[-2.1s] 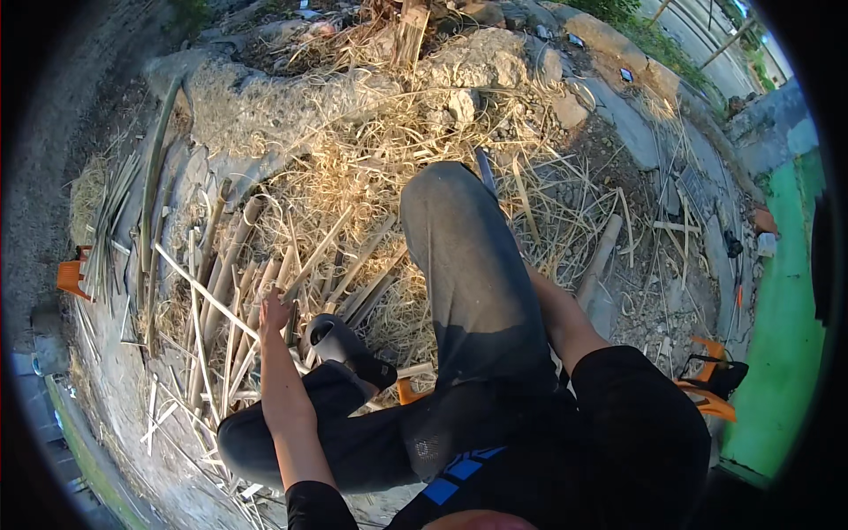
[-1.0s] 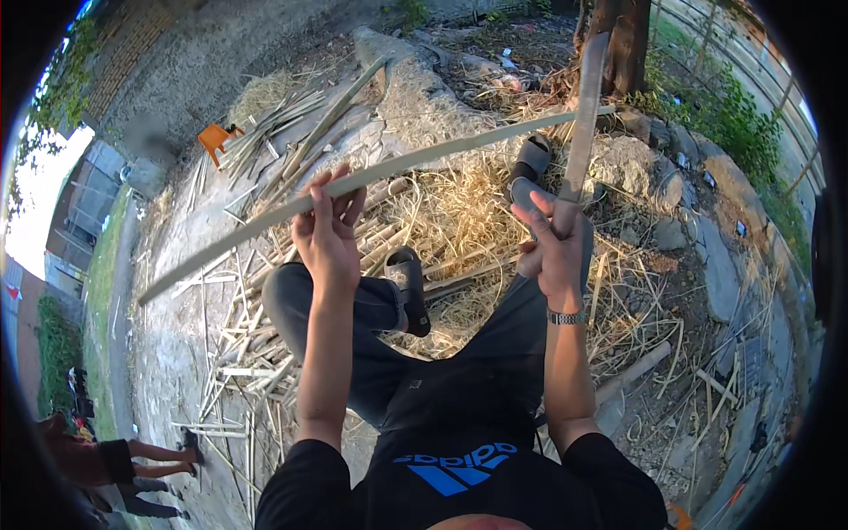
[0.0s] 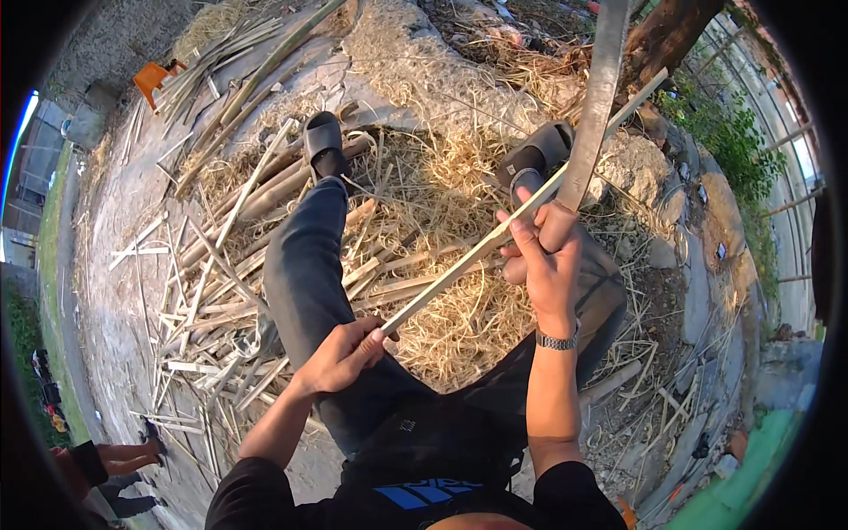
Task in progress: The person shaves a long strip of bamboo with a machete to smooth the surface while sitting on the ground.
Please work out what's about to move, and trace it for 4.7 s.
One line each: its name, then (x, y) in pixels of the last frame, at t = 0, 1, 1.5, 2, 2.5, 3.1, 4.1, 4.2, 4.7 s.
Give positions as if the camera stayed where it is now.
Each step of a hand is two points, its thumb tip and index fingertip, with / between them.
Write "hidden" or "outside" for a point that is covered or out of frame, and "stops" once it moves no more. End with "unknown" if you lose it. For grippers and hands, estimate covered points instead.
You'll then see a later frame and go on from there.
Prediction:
machete with wooden handle: (590, 132) (364, 297) (396, 240) (450, 151) (396, 180) (380, 181) (378, 227) (402, 184) (393, 213)
long flat bamboo strip: (510, 225) (426, 225) (412, 260) (386, 240) (362, 271) (378, 265) (384, 255) stops
left hand: (383, 328)/(394, 333) (378, 326)/(385, 329) (352, 362)/(357, 369) (290, 396)/(298, 397) (299, 394)/(303, 396) (300, 399)/(304, 402) (300, 382)/(296, 378) (300, 381)/(295, 376) (294, 381)/(289, 378)
right hand: (521, 216)/(529, 203) (432, 337)/(471, 319) (462, 285)/(503, 286) (482, 204)/(514, 233) (443, 231)/(482, 248) (428, 233)/(472, 242) (455, 262)/(488, 267) (466, 236)/(500, 240) (456, 249)/(498, 249)

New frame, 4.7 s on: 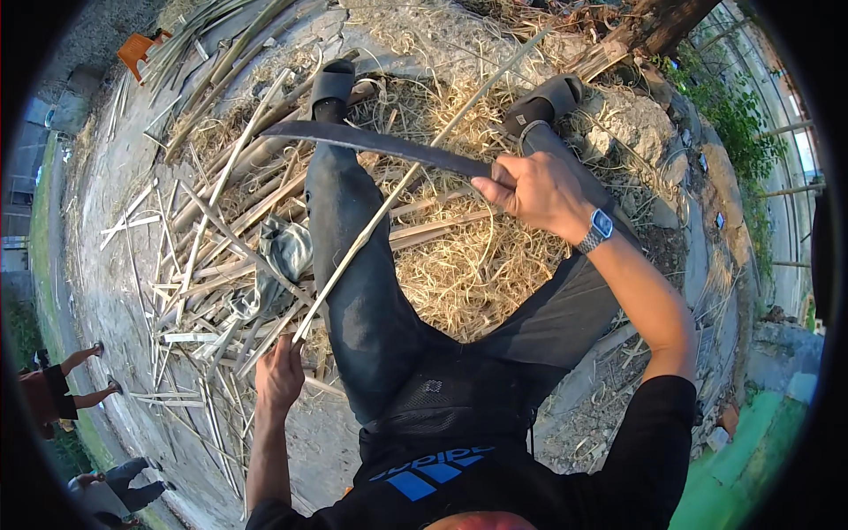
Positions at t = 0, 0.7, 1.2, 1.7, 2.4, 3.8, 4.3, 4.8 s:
machete with wooden handle: (404, 148) (528, 83) (548, 68) (526, 66) (520, 72) (497, 68) (537, 52) (356, 166)
long flat bamboo strip: (394, 196) (377, 207) (373, 208) (362, 211) (363, 217) (361, 201) (363, 192) (362, 206)
left hand: (298, 341)/(293, 338) (288, 331)/(289, 344) (266, 315)/(267, 338) (269, 312)/(271, 332) (274, 304)/(275, 326) (287, 293)/(288, 330) (273, 292)/(278, 323) (288, 286)/(288, 314)
right hand: (474, 184)/(514, 187) (560, 110)/(551, 146) (558, 96)/(550, 122) (536, 84)/(537, 124) (522, 100)/(514, 133) (500, 93)/(496, 131) (544, 70)/(546, 103) (427, 210)/(456, 228)

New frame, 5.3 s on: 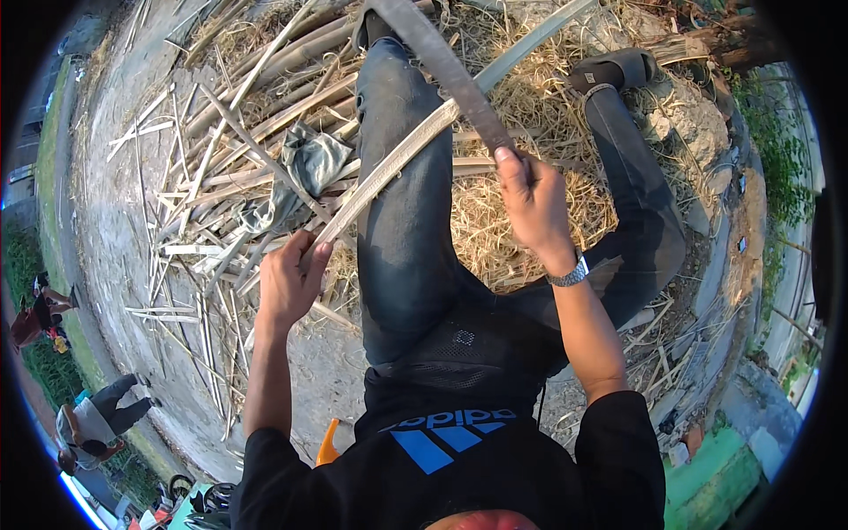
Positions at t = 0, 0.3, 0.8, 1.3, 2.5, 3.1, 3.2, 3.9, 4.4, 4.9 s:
machete with wooden handle: (464, 90) (602, 47) (579, 62) (437, 99) (478, 95) (466, 102) (541, 81) (469, 111) (517, 88) (489, 90)
long flat bamboo strip: (424, 132) (432, 134) (430, 127) (427, 132) (436, 123) (434, 140) (441, 131) (437, 129) (442, 141) (451, 131)
left hand: (326, 240)/(311, 254) (268, 268)/(254, 290) (300, 256)/(285, 284) (302, 254)/(285, 278) (299, 254)/(283, 281) (306, 261)/(287, 286) (308, 260)/(287, 284) (321, 248)/(300, 275) (275, 293)/(264, 301) (310, 256)/(293, 272)
right hand: (500, 151)/(501, 181) (611, 80)/(599, 113) (585, 96)/(573, 141) (496, 160)/(510, 202) (514, 168)/(517, 208) (512, 171)/(513, 215) (564, 153)/(554, 204) (506, 183)/(512, 221) (548, 156)/(552, 193) (509, 165)/(510, 206)

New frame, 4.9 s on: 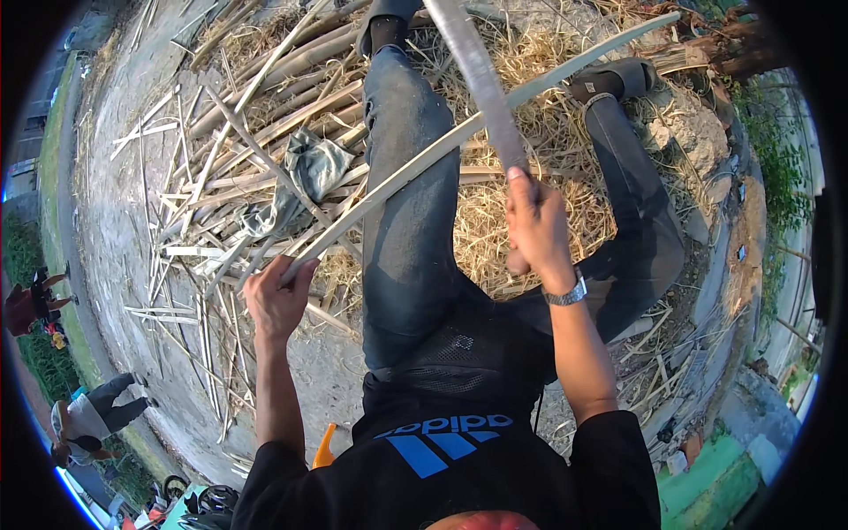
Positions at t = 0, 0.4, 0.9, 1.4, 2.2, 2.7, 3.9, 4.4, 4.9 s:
machete with wooden handle: (490, 98) (463, 101) (426, 128) (471, 92) (370, 186) (553, 70) (469, 86) (498, 90) (569, 76)
long flat bamboo strip: (453, 138) (455, 133) (460, 134) (453, 135) (458, 134) (451, 129) (429, 137) (430, 137) (316, 37)
left hand: (312, 259)/(295, 274) (326, 257)/(308, 272) (333, 256)/(315, 270) (335, 257)/(317, 271) (347, 247)/(329, 266) (317, 232)/(311, 261) (320, 237)/(320, 273) (324, 244)/(326, 278) (420, 132)/(463, 117)
right hand: (509, 172)/(510, 213) (492, 174)/(494, 209) (477, 196)/(483, 226) (503, 157)/(506, 202) (442, 240)/(466, 268) (567, 120)/(568, 161) (499, 147)/(504, 183) (519, 155)/(518, 198) (481, 187)/(512, 203)

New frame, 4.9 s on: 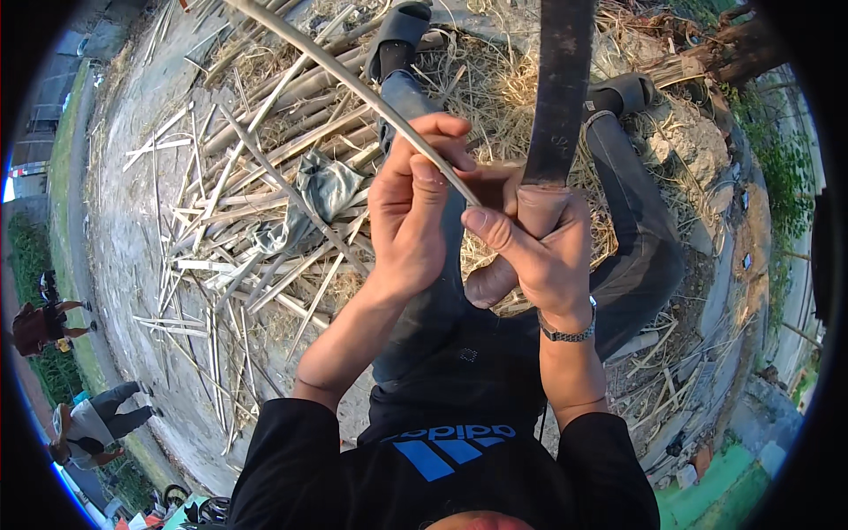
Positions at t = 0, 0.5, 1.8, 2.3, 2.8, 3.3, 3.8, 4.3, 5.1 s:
machete with wooden handle: (559, 99) (549, 122) (462, 111) (460, 120) (462, 115) (488, 96) (499, 73) (566, 56) (380, 190)
long flat bamboo strip: (331, 66) (378, 189) (405, 220) (411, 211) (415, 206) (412, 200) (415, 203) (414, 197) (437, 178)
left hand: (424, 155)/(463, 140) (316, 178)/(305, 132) (382, 256)/(376, 274) (384, 262)/(379, 282) (384, 268)/(379, 289) (367, 274)/(358, 291) (362, 282)/(352, 297) (348, 291)/(341, 307) (392, 241)/(390, 267)
right hand: (480, 204)/(509, 219) (569, 230)/(580, 215) (488, 172)/(518, 193) (486, 179)/(520, 195) (490, 167)/(522, 185) (518, 146)/(541, 174) (545, 110)/(575, 127) (586, 93)/(606, 123) (450, 241)/(481, 237)

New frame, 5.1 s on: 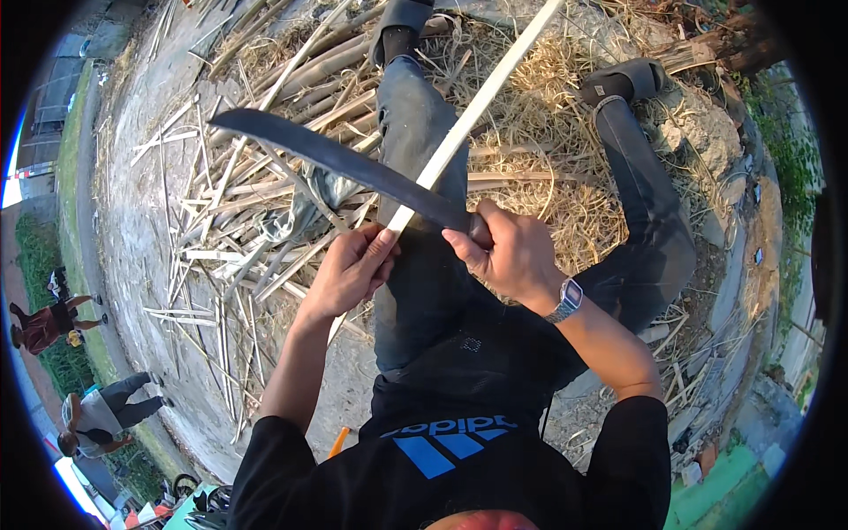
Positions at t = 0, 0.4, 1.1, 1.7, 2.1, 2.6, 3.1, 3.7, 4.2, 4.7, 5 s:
machete with wooden handle: (378, 176) (380, 178) (350, 227) (390, 150) (418, 92) (420, 81) (402, 149) (595, 50) (475, 89) (459, 76) (395, 183)
long flat bamboo strip: (437, 163) (420, 183) (417, 177) (409, 175) (414, 173) (420, 173) (426, 165) (424, 170) (421, 174) stops
left hand: (392, 227)/(390, 255) (324, 326)/(317, 324) (359, 268)/(363, 300) (367, 256)/(366, 288) (365, 267)/(363, 298) (359, 277)/(358, 306) (328, 300)/(325, 331) (300, 331)/(296, 351) (282, 309)/(281, 333) (295, 302)/(293, 325) (289, 306)/(287, 325)
right hand: (450, 227)/(483, 223) (440, 230)/(477, 232) (415, 276)/(456, 272) (455, 188)/(496, 181) (472, 155)/(512, 166) (473, 141)/(515, 161) (472, 188)/(509, 181) (597, 89)/(600, 133) (512, 161)/(541, 178) (517, 144)/(551, 154) (464, 222)/(503, 215)

